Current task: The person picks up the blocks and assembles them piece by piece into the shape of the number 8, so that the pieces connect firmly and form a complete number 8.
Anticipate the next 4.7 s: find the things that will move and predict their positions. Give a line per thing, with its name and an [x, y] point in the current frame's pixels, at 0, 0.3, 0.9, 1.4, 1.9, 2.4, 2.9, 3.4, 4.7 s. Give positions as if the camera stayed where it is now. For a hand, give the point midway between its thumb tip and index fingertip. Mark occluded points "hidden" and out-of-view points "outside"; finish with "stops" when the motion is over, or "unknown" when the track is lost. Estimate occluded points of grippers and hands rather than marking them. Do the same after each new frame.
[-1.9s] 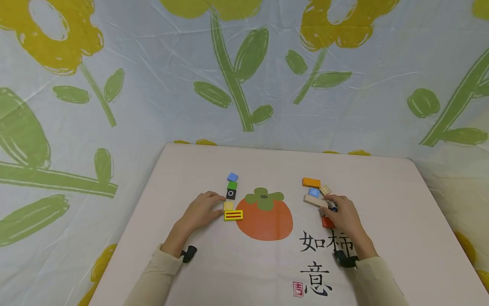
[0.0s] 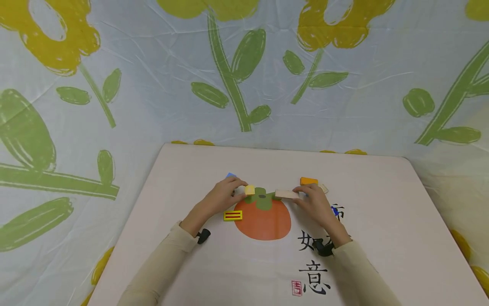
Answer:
long plain wooden block: [287, 195] [278, 196] [269, 199] stops
left hand: [247, 192] [253, 187] [256, 189] [254, 190] [252, 190] [251, 191] [251, 191] [251, 190] [231, 182]
right hand: [295, 197] [285, 198] [275, 200] stops

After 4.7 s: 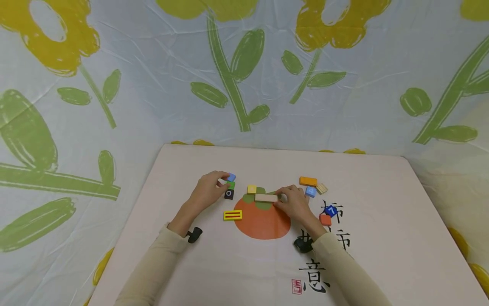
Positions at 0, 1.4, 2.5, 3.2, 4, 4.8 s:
black cube with a white 0: [229, 194] [229, 194] [228, 195] [233, 196] [246, 201] [250, 204]
left hand: [231, 182] [227, 196] [227, 197] [231, 199] [244, 202] [248, 206]

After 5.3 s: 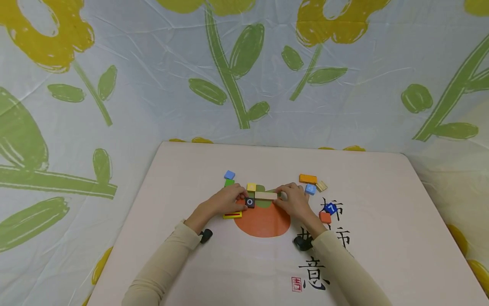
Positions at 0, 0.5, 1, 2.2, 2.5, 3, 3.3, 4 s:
right hand: [275, 198] [275, 198] [280, 193] [336, 201] [337, 206] stops

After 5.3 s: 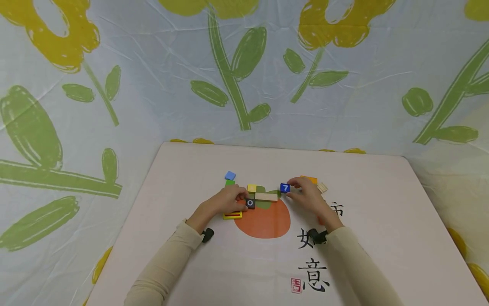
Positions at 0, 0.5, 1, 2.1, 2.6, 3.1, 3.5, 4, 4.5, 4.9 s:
right hand: [288, 189] [284, 189] [285, 190] [285, 193] [291, 185] [308, 183] [318, 186] [319, 190] stops

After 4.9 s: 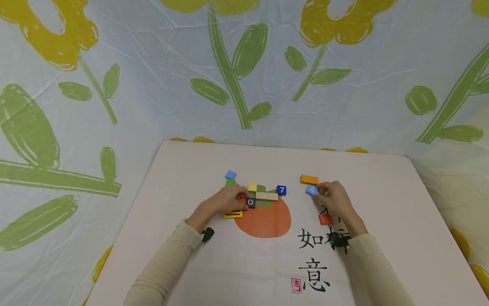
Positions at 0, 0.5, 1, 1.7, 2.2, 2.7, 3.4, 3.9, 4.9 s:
light blue cube with a white marking: [312, 190] [308, 193] [293, 196] [285, 205] stops
left hand: [249, 205] [249, 205] [249, 205] [249, 205] [249, 204] [249, 203] [249, 203] [248, 202] [229, 186]
right hand: [319, 192] [314, 194] [298, 199] [288, 207] stops

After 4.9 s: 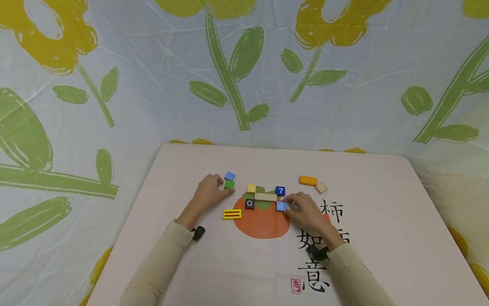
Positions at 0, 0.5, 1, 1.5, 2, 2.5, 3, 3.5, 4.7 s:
green cube: [229, 184] [229, 184] [229, 185] [231, 187] [243, 201] [249, 215] stops
left hand: [229, 189] [229, 191] [228, 190] [229, 189] [241, 206] [248, 220] stops

